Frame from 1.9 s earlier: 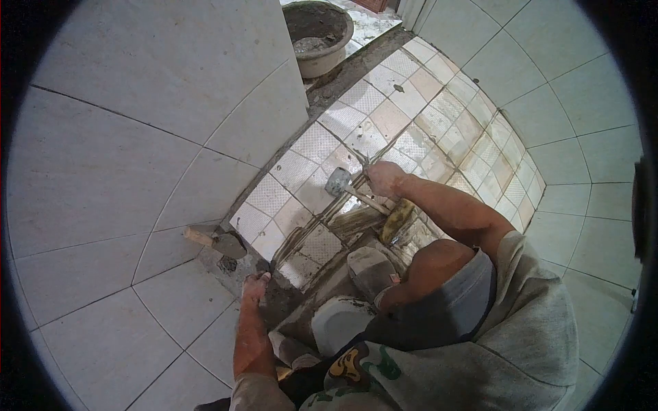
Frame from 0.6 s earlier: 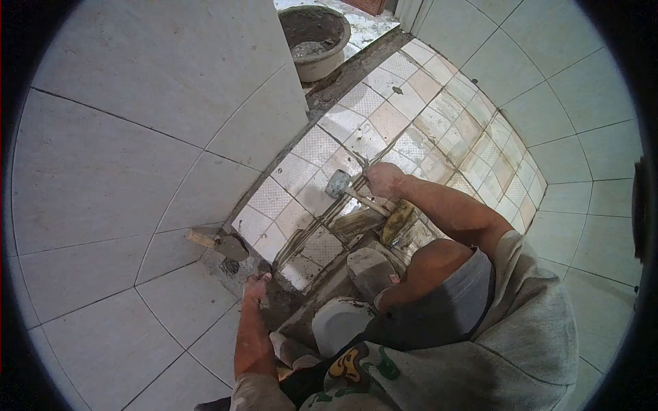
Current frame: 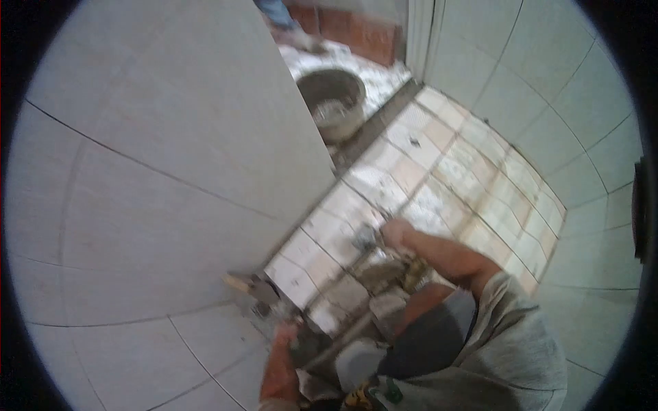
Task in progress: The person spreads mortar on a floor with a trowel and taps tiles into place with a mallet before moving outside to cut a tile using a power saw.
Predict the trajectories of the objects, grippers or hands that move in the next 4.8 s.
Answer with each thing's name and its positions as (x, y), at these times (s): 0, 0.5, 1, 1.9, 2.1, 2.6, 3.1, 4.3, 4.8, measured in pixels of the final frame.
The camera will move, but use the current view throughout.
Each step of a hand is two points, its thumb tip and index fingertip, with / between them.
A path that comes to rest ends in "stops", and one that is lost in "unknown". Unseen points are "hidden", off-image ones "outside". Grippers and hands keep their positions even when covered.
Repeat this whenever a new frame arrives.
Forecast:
left hand: (300, 328)/(296, 322) (314, 307)/(309, 307) (321, 301)/(317, 304) (268, 305)/(275, 304) (202, 313)/(220, 316) (72, 369)/(106, 387) unknown
right hand: (387, 243)/(389, 241) (370, 244)/(371, 240) (389, 234)/(390, 227) (233, 4)/(288, 19) (302, 265)/(359, 261) unknown

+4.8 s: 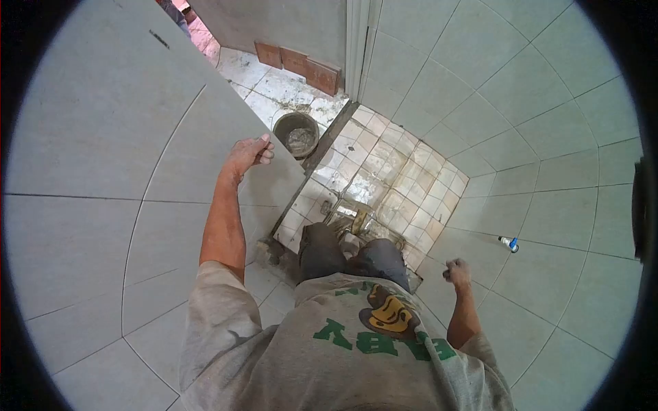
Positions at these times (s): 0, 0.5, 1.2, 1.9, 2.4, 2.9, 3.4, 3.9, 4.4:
square beige patterned floor tile: (268, 54) (268, 54) (268, 54) (268, 54) (268, 54) (268, 54) (270, 54) (276, 58) (266, 75)
left hand: (267, 135)/(271, 148) (300, 98)/(304, 107) (289, 62)/(288, 67) (241, 53)/(242, 58) (241, 27)/(243, 31) (238, 33)/(241, 36) (247, 38)/(249, 44) (252, 42)/(253, 47) (245, 60)/(246, 64)
right hand: (449, 262)/(448, 266) (445, 282)/(443, 285) (331, 18)/(338, 21) outside/(320, 1) (321, 8)/(324, 12) (288, 8)/(290, 9) (260, 38)/(262, 39) (266, 51)/(271, 54) (266, 48)/(269, 51)

